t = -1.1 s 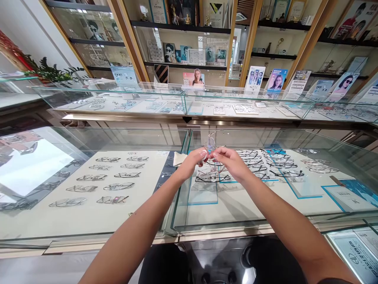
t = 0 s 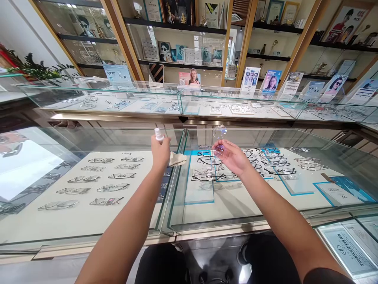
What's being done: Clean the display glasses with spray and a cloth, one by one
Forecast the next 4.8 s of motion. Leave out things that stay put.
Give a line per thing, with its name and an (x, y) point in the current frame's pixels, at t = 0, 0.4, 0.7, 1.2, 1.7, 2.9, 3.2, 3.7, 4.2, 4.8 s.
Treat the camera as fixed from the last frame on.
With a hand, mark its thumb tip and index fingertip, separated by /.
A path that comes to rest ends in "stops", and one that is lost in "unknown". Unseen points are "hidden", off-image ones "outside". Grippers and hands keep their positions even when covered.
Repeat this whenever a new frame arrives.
small white spray bottle: (159, 136) (148, 144) stops
beige cleaning cloth: (178, 159) (178, 159) (178, 159) (179, 160) (180, 157) (212, 152) (211, 151) (199, 142) (206, 146) (197, 142)
thin metal-framed glasses: (220, 139) (221, 138) (222, 138) (224, 138) (224, 138) (225, 140) (224, 140) (219, 143) (215, 147) (214, 148)
left hand: (168, 139)/(164, 138) (156, 145)/(152, 141) (155, 148)/(144, 144) (174, 154)/(168, 153) (179, 161)/(177, 160) (212, 158)/(210, 158) (209, 155)/(205, 155) (197, 145)/(191, 148) (204, 152)/(202, 151) (194, 142)/(186, 143)
right hand: (222, 141)/(220, 143) (224, 140)/(222, 141) (224, 138)/(223, 140) (225, 137)/(225, 139) (224, 137)/(225, 139) (223, 138)/(224, 138) (223, 138)/(224, 139) (219, 142)/(219, 143) (212, 148)/(211, 150) (215, 146)/(213, 148)

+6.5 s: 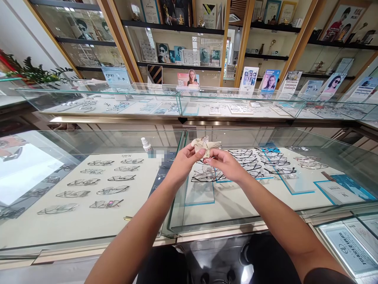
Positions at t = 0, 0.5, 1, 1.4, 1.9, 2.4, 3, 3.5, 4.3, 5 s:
left hand: (205, 150)/(206, 145) (206, 150)/(208, 149) (209, 152)/(208, 146) (200, 144)/(208, 146) (209, 153)/(210, 147) (207, 151)/(207, 144) (197, 144)/(200, 146) (205, 150)/(204, 146) (206, 150)/(204, 146) (200, 145)/(201, 146)
right hand: (204, 160)/(209, 163) (207, 156)/(208, 158) (202, 159)/(207, 159) (207, 152)/(211, 159) (209, 151)/(213, 159) (207, 155)/(207, 159) (204, 161)/(202, 159) (204, 161)/(202, 160) (204, 159)/(203, 158) (199, 164)/(199, 162)

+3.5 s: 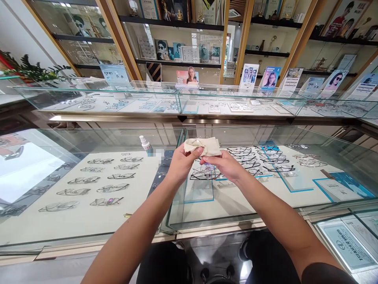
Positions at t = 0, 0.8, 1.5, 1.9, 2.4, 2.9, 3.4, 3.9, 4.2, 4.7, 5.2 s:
beige cleaning cloth: (203, 146) (203, 146) (201, 148) (199, 140) (208, 153) (208, 157) (205, 153) (208, 153) (208, 152) (210, 158) (202, 155)
thin metal-framed glasses: (201, 151) (201, 151) (199, 151) (201, 147) (213, 139) (208, 142) (204, 140) (206, 138) (207, 138) (210, 141) (203, 139)
left hand: (203, 148)/(202, 144) (204, 148)/(202, 144) (198, 143)/(199, 144) (191, 137)/(196, 136) (207, 148)/(212, 151) (213, 154)/(214, 154) (205, 147)/(210, 150) (201, 145)/(206, 143) (201, 144)/(212, 148) (211, 153)/(214, 145) (204, 148)/(204, 148)
right hand: (202, 159)/(200, 158) (202, 157)/(201, 156) (197, 162)/(197, 160) (209, 148)/(206, 152) (215, 142)/(212, 145) (210, 145)/(208, 148) (202, 157)/(201, 148) (206, 154)/(206, 145) (207, 152)/(205, 145) (211, 144)/(207, 148) (204, 153)/(199, 143)

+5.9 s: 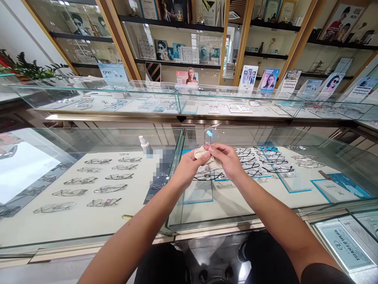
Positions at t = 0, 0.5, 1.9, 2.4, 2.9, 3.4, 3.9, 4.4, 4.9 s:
beige cleaning cloth: (208, 157) (209, 158) hidden (208, 162) (193, 145) (214, 158) (203, 146) (201, 145) (176, 148)
thin metal-framed glasses: (210, 142) (210, 145) (205, 142) (209, 143) (227, 135) (222, 139) (224, 137) (212, 141) (218, 140)
right hand: (209, 148)/(208, 150) (211, 146)/(210, 149) (213, 143)/(210, 145) (209, 148)/(208, 150) (225, 136)/(224, 138) (219, 140)/(220, 149) (222, 138)/(225, 146) (213, 149)/(212, 153) (225, 140)/(223, 145)

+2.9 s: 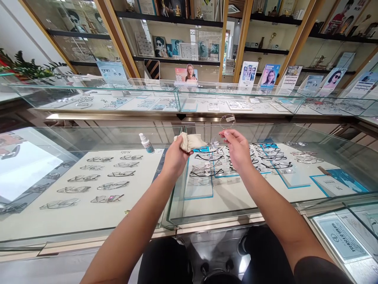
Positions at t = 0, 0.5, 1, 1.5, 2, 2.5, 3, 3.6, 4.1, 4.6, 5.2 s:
beige cleaning cloth: (193, 142) (213, 154) (203, 143) (200, 142) (176, 146) (170, 159) stops
thin metal-framed glasses: (225, 132) (221, 135) (223, 134) (211, 138) (217, 136) (210, 139) (207, 142) (201, 135) (206, 67) (207, 81) (208, 78)
left hand: (184, 135)/(188, 136) (216, 158)/(216, 139) (199, 142)/(197, 133) (195, 139)/(193, 130) (180, 145)/(176, 138) (208, 151)/(194, 128) (204, 149)/(194, 135) (195, 141)/(178, 129) (204, 83)/(168, 44) (199, 92)/(182, 71) (200, 90)/(182, 74)
right hand: (224, 133)/(223, 134) (217, 137)/(219, 146) (221, 134)/(223, 142) (212, 146)/(211, 150) (224, 137)/(222, 142) (219, 140)/(217, 146) (212, 148)/(214, 141) (213, 143)/(222, 127) (226, 91)/(238, 70) (224, 96)/(230, 77) (225, 91)/(237, 67)

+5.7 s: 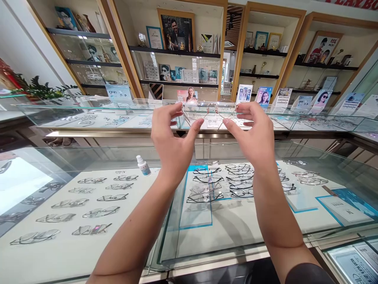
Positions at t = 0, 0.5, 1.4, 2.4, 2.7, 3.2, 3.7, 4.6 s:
thin metal-framed glasses: (210, 113) (209, 113) (206, 109) (205, 107) (205, 111) (206, 110) (206, 108) (207, 111)
left hand: (202, 121)/(187, 107) (203, 121)/(187, 105) (200, 119)/(181, 103) (194, 116)/(179, 104) (200, 119)/(180, 105) (199, 119)/(179, 102) (197, 119)/(178, 101) (201, 122)/(178, 102)
right hand: (226, 121)/(234, 109) (226, 121)/(233, 111) (226, 120)/(230, 107) (227, 121)/(227, 99) (225, 123)/(229, 105) (227, 122)/(231, 103) (230, 120)/(230, 103) (232, 113)/(230, 108)

